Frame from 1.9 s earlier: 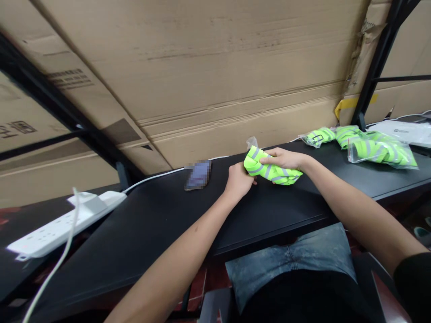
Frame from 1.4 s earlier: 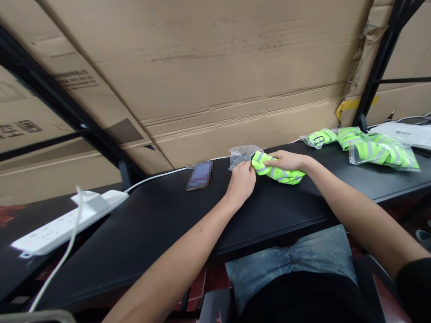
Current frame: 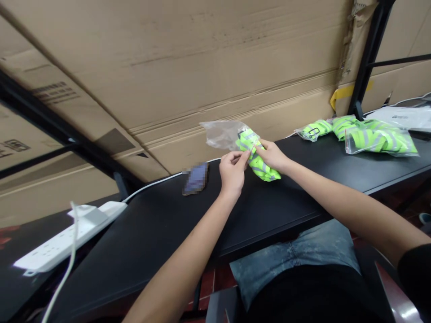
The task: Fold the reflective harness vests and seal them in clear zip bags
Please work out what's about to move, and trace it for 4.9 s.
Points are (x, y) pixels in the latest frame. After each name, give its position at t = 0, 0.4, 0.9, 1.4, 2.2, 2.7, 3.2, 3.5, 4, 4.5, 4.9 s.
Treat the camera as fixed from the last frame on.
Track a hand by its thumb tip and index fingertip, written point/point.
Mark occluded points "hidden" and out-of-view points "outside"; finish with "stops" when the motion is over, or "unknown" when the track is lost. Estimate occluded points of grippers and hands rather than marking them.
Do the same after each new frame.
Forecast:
neon green reflective harness vest: (258, 155) (253, 160) (254, 165) (255, 164) (224, 160) (235, 149) (234, 145) (236, 145) (228, 139) (248, 151) (250, 154)
clear zip bag: (226, 135) (228, 136) (235, 149) (235, 152) (194, 159) (216, 145) (224, 143) (228, 143) (226, 138) (248, 151) (249, 154)
left hand: (246, 151)/(245, 154) (254, 155)/(251, 150) (256, 156)/(255, 155) (254, 154)/(253, 153) (221, 154)/(220, 157) (234, 146)/(242, 148) (248, 147)/(255, 151) (253, 147)/(257, 149) (252, 151)/(247, 148) (262, 154)/(262, 153) (258, 158)/(261, 162)
right hand: (252, 145)/(247, 145) (248, 152)/(243, 151) (254, 156)/(247, 160) (255, 150)/(253, 160) (236, 167)/(236, 153) (245, 156)/(246, 145) (250, 150)/(248, 142) (252, 149)/(250, 141) (250, 149)/(241, 140) (252, 147)/(252, 152) (261, 144)/(262, 137)

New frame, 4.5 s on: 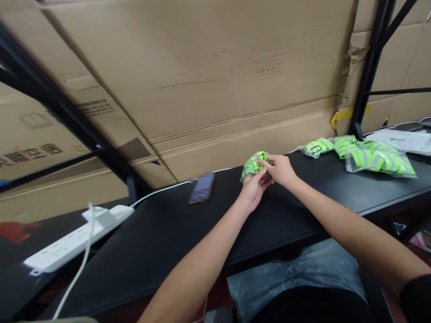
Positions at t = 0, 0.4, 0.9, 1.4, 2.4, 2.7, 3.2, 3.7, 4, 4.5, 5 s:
neon green reflective harness vest: (255, 165) (256, 168) (257, 170) (258, 170) (256, 166) (256, 167) (258, 169) (260, 166) (260, 167) (260, 172) (270, 186)
clear zip bag: (255, 165) (255, 168) (257, 170) (258, 170) (256, 166) (256, 167) (258, 169) (260, 166) (260, 167) (260, 170) (270, 186)
left hand: (267, 168)/(267, 168) (263, 171)/(266, 175) (254, 175)/(244, 165) (259, 174)/(258, 165) (261, 171)/(257, 168) (254, 172)/(254, 169) (253, 180)/(258, 175) (252, 179)/(258, 173) (251, 176)/(257, 167) (242, 154)/(245, 152) (270, 163)/(264, 159)
right hand: (259, 161)/(258, 166) (267, 159)/(268, 152) (269, 173)/(269, 172) (267, 172)/(268, 175) (265, 172)/(266, 176) (272, 169)/(270, 168) (271, 172)/(273, 173) (275, 171)/(277, 172) (274, 169)/(270, 167) (274, 152)/(274, 160) (277, 147)/(276, 157)

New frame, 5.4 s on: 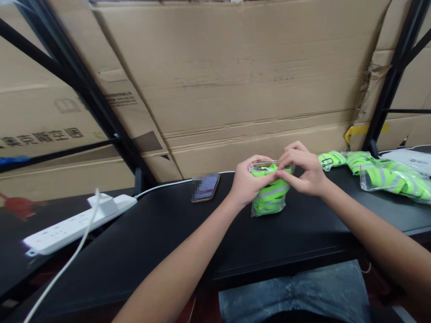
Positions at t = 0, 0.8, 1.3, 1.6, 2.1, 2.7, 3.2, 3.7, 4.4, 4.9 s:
left hand: (284, 175)/(273, 165) (284, 177)/(278, 170) (283, 177)/(275, 166) (281, 173)/(276, 168) (281, 177)/(274, 169) (277, 170)/(270, 167) (278, 170)/(271, 167) (277, 168)/(271, 165) (259, 163)/(257, 166) (262, 166)/(263, 166)
right hand: (277, 175)/(281, 175) (284, 183)/(282, 183) (274, 189)/(267, 180) (270, 193)/(263, 181) (274, 187)/(270, 181) (280, 173)/(281, 162) (291, 169)/(288, 172) (287, 166)/(288, 169) (289, 160)/(292, 163) (292, 159)/(292, 149)

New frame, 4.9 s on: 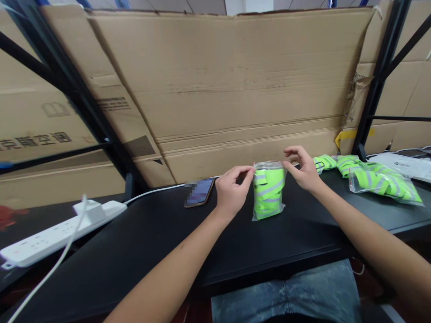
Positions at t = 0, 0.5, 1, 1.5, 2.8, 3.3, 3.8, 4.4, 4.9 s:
neon green reflective harness vest: (269, 193) (271, 193) (268, 194) (264, 191) (267, 196) (264, 200) (261, 200) stops
clear zip bag: (269, 191) (271, 191) (268, 193) (264, 189) (267, 195) (264, 199) (261, 198) stops
left hand: (255, 170)/(256, 170) (264, 180)/(265, 176) (261, 175)/(258, 173) (254, 165)/(252, 167) (267, 172)/(264, 171) (263, 171)/(262, 172) (262, 170)/(262, 172) (263, 174)/(260, 174) (260, 172)/(257, 173)
right hand: (284, 162)/(284, 154) (263, 175)/(262, 178) (256, 171)/(256, 173) (264, 167)/(270, 171) (269, 172)/(269, 173) stops

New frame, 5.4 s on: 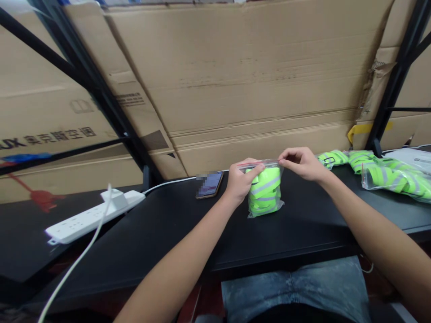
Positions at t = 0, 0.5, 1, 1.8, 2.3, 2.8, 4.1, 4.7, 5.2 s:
neon green reflective harness vest: (265, 191) (266, 189) (268, 189) (264, 183) (266, 184) (271, 188) (274, 191) (273, 178) (271, 160)
clear zip bag: (265, 189) (266, 187) (268, 186) (264, 182) (266, 182) (271, 186) (274, 189) (273, 175) (269, 159)
left hand: (267, 166)/(264, 166) (254, 163)/(253, 166) (251, 164)/(246, 169) (252, 161)/(251, 165) (253, 158)/(249, 164) (257, 159)/(253, 166) (271, 166)/(269, 169) (278, 180)/(276, 174) (266, 168)/(263, 171)
right hand: (278, 163)/(278, 165) (280, 161)/(279, 161) (284, 161)/(284, 164) (280, 164)/(280, 165) (281, 162)/(282, 164) (280, 163)/(281, 165) (277, 166)/(280, 169) (288, 142)/(284, 148) (268, 172)/(270, 164)

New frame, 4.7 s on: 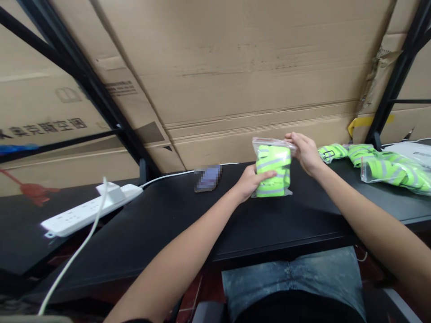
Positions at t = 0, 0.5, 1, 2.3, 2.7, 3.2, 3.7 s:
neon green reflective harness vest: (273, 170) (270, 153) (261, 166) (374, 146) stops
clear zip bag: (273, 168) (269, 151) (260, 164) (374, 146) stops
bagged neon green reflective vest: (397, 158) (397, 158) (397, 158) (397, 158) (404, 160) (424, 133) (295, 137)
left hand: (277, 173)/(275, 167) (265, 161)/(262, 164) (264, 161)/(262, 158) (278, 180)/(278, 181) (281, 184)/(282, 185) (282, 184)/(283, 186) (271, 163)/(265, 154)
right hand: (289, 134)/(284, 141) (268, 165)/(269, 157) (271, 165)/(267, 161) (393, 158)/(407, 156) (397, 163)/(414, 159) (420, 124)/outside (313, 121)/(314, 129)

